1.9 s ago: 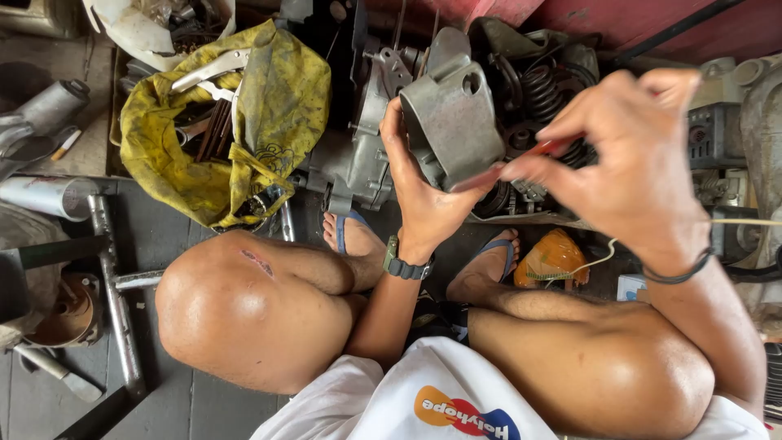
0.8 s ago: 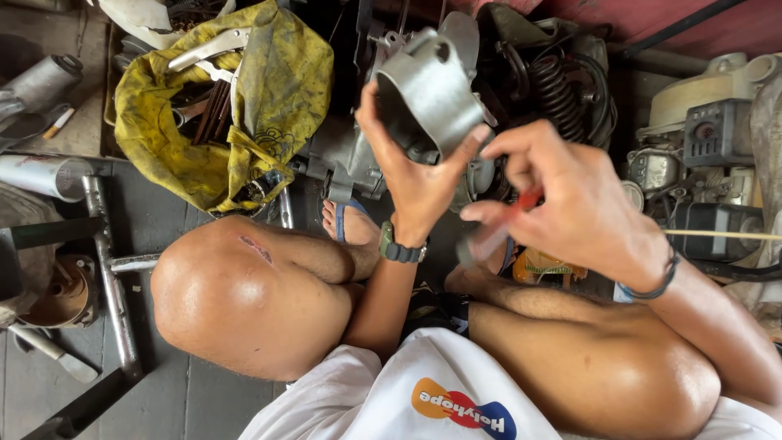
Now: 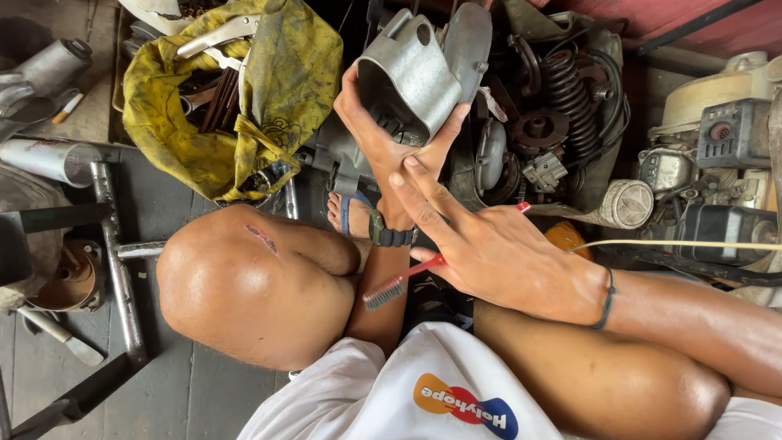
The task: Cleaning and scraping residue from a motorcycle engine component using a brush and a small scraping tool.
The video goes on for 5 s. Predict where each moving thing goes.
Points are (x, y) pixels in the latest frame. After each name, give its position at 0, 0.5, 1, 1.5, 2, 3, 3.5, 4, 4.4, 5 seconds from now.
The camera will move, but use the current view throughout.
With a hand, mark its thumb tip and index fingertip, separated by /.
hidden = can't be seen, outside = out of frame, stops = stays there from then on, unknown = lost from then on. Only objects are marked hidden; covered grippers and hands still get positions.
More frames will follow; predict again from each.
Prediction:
grey metal engine cover: (408, 79) (405, 77) (405, 76) (432, 81) (450, 94) (484, 110) (499, 127) (508, 131) (511, 135) (516, 139)
red-handled wire brush: (440, 259) (423, 248) (426, 259) (484, 212) (567, 119) (605, 118) (612, 130) (663, 100) (638, 110) (646, 103)
left hand: (465, 106)/(356, 69) (462, 102)/(357, 67) (462, 101)/(356, 65) (482, 115)/(384, 64) (497, 145)/(404, 62) (517, 171)/(438, 73) (529, 189)/(459, 83) (533, 192)/(473, 83) (535, 195)/(474, 84) (537, 201)/(486, 87)
right hand: (421, 251)/(406, 172) (419, 248)/(403, 164) (418, 261)/(408, 174) (443, 234)/(449, 119) (553, 121)/(550, 129) (531, 147)/(585, 117) (524, 161)/(590, 128) (577, 105)/(661, 87) (547, 131)/(625, 102) (556, 113)/(630, 102)

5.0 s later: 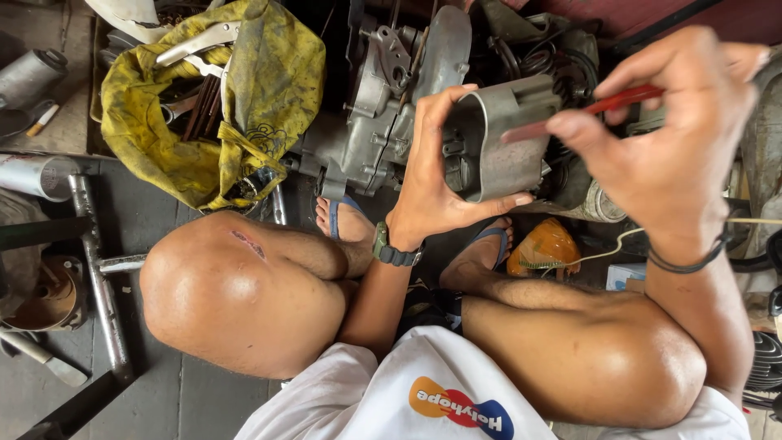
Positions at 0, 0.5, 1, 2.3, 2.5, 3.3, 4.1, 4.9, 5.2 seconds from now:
grey metal engine cover: (501, 138) (508, 138) (518, 151) (516, 158) (510, 156) (503, 155) (502, 160) (505, 171) (498, 166)
red-handled wire brush: (626, 98) (646, 80) (631, 97) (661, 105) (663, 103) (668, 102) (650, 99) (659, 113) (654, 106)
left hand: (524, 198)/(469, 88) (528, 197)/(475, 85) (532, 211)/(488, 98) (526, 217)/(484, 104) (523, 217)/(487, 102) (516, 218)/(475, 99) (507, 216)/(477, 100) (507, 226)/(479, 109) (502, 222)/(473, 105)
right hand: (539, 111)/(611, 97) (580, 80)/(637, 74) (559, 101)/(614, 98) (591, 102)/(642, 108) (592, 102)/(645, 105) (599, 102)/(654, 102) (593, 100)/(631, 96) (590, 120)/(635, 122) (588, 114)/(632, 112)

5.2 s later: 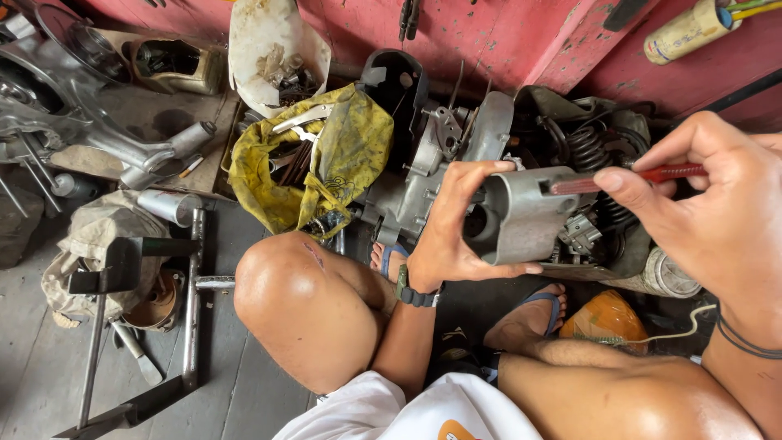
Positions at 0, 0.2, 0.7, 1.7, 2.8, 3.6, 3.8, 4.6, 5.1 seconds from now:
grey metal engine cover: (524, 214) (531, 208) (506, 203) (500, 199) (526, 199) (503, 202) stops
red-handled wire brush: (665, 174) (668, 167) (651, 143) (615, 141) (636, 139) (610, 139) (621, 135) (609, 140) (621, 135)
left hand: (532, 265)/(501, 165) (530, 260)/(497, 159) (515, 258)/(471, 157) (513, 253)/(464, 151) (540, 248)/(501, 151) (526, 246)/(476, 161) stops
right hand: (606, 178)/(646, 178) (612, 172)/(658, 162) (615, 145)/(634, 152) (566, 155)/(601, 149) (589, 167)/(619, 164) (562, 175)/(597, 166) (575, 165)/(605, 156) (559, 173)/(595, 167) (573, 161)/(608, 160)

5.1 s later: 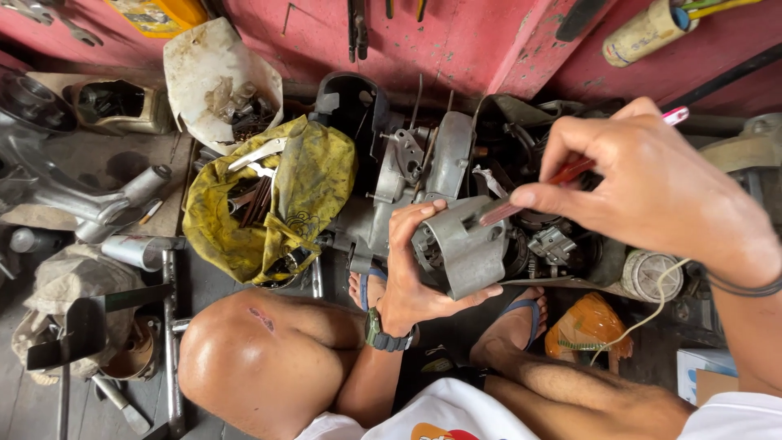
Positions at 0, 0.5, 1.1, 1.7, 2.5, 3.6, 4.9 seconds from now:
grey metal engine cover: (464, 244) (472, 244) (466, 241) (461, 234) (419, 211) (459, 205) (458, 200)
red-handled wire brush: (572, 171) (581, 169) (539, 182) (535, 180) (551, 152) (530, 141) (534, 141)
left hand: (494, 284)/(428, 208) (500, 283)/(439, 208) (496, 278)/(441, 203) (494, 271)/(436, 197) (470, 233)/(377, 199) (494, 230)/(431, 187) (487, 233)/(433, 175)
right hand: (525, 202)/(562, 195) (536, 199)/(566, 192) (498, 207)/(524, 200) (492, 197)/(520, 193) (512, 167)/(533, 161) (491, 179)/(523, 154) (491, 177)/(529, 155)

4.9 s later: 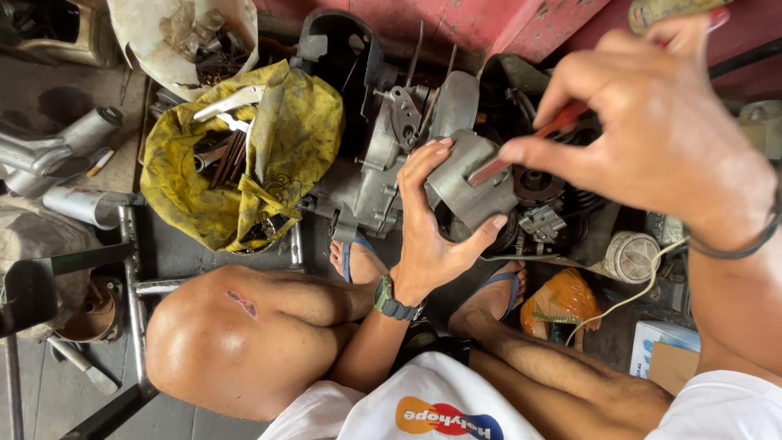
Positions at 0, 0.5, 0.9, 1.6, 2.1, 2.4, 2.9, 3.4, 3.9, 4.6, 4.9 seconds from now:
red-handled wire brush: (567, 116) (575, 98) (567, 100) (554, 111) (555, 113) (557, 113) (577, 92) (565, 110) (581, 99) (576, 113) (581, 111)
right hand: (512, 156)/(559, 131) (524, 141)/(568, 123) (516, 145)/(560, 118) (507, 155)/(550, 124) (505, 159)/(550, 128) (507, 159)/(551, 130) (521, 141)/(570, 117) (511, 155)/(554, 126) (526, 145)/(571, 119) stops

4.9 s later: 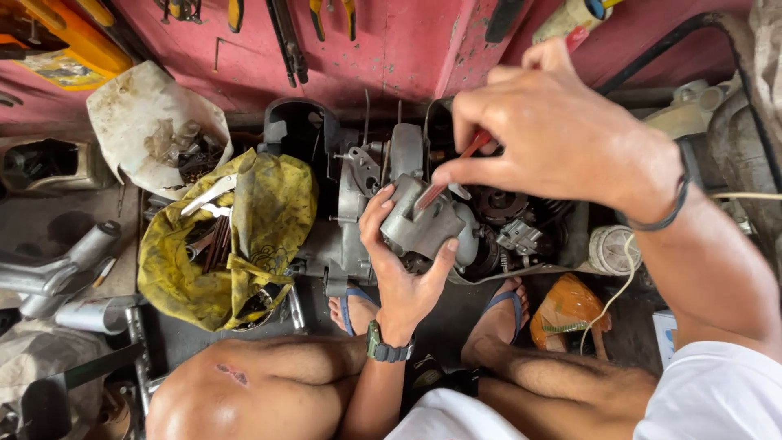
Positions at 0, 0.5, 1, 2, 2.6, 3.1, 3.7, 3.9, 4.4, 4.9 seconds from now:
red-handled wire brush: (479, 142) (462, 126) (469, 135) (480, 149) (496, 133) (473, 157) (475, 149) (485, 132) (457, 161) (463, 139)
right hand: (444, 180)/(475, 146) (422, 159)/(467, 123) (363, 127)/(417, 94) (444, 191)/(477, 167) (458, 171)/(498, 146) (441, 199)/(474, 166) (439, 198)/(479, 161) (452, 174)/(489, 146) (432, 213)/(459, 168) (435, 193)/(467, 156)

